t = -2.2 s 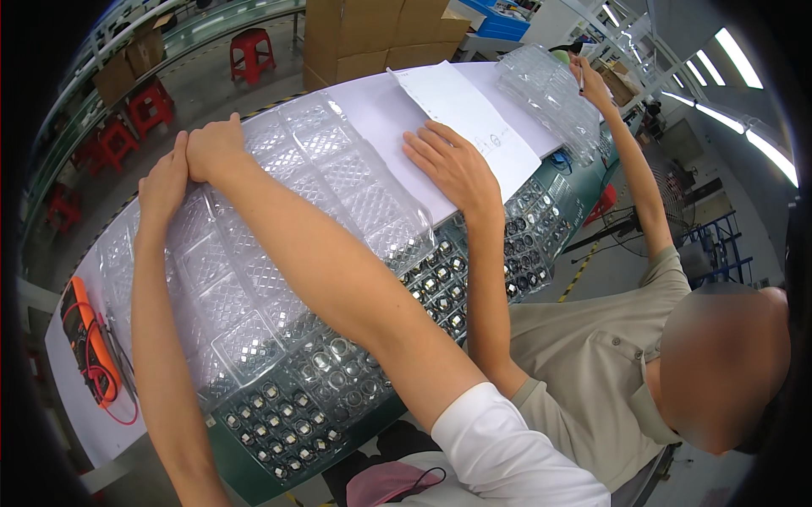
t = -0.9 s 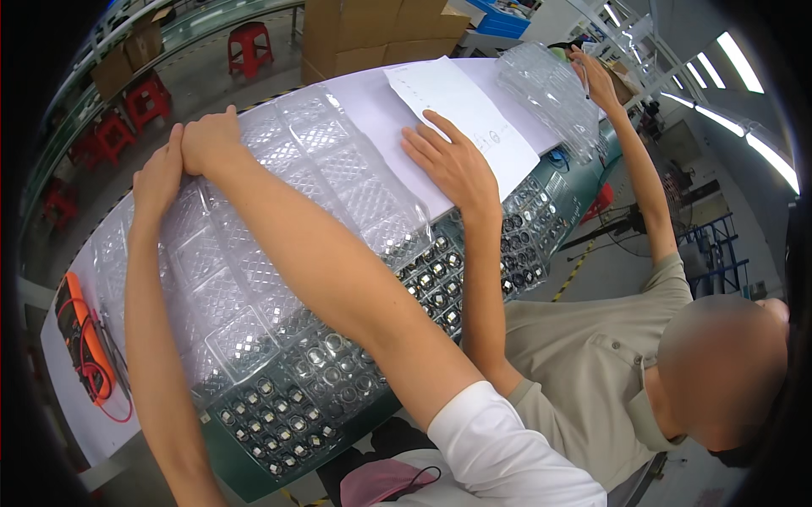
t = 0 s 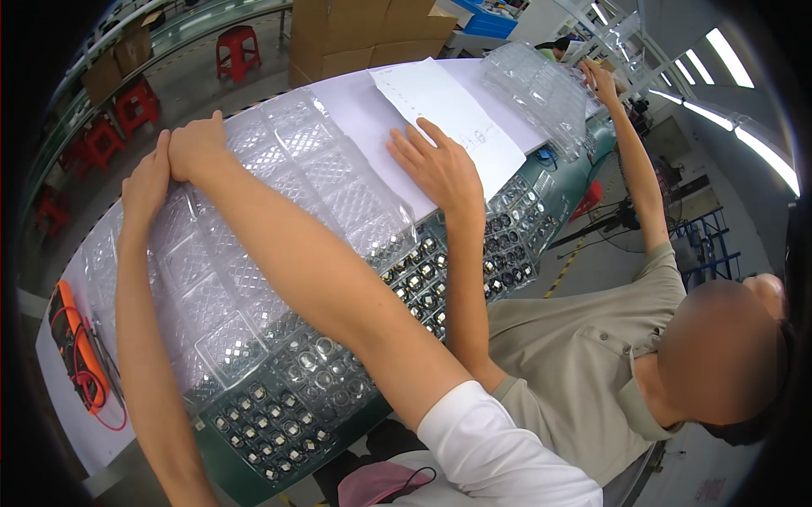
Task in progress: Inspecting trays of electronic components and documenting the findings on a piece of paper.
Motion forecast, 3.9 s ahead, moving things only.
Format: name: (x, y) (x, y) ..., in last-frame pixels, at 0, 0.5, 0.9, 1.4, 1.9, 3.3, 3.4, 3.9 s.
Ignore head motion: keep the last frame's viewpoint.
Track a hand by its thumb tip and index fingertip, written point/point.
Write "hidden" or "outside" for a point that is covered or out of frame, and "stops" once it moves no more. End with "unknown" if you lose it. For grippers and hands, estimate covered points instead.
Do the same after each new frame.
left hand: (164, 141)/(165, 142) (167, 136)/(169, 149) (158, 167)/(161, 138) (167, 150)/(166, 141) (164, 163)/(162, 130) (164, 151)/(163, 125) (163, 150)/(163, 123) (167, 148)/(169, 122)

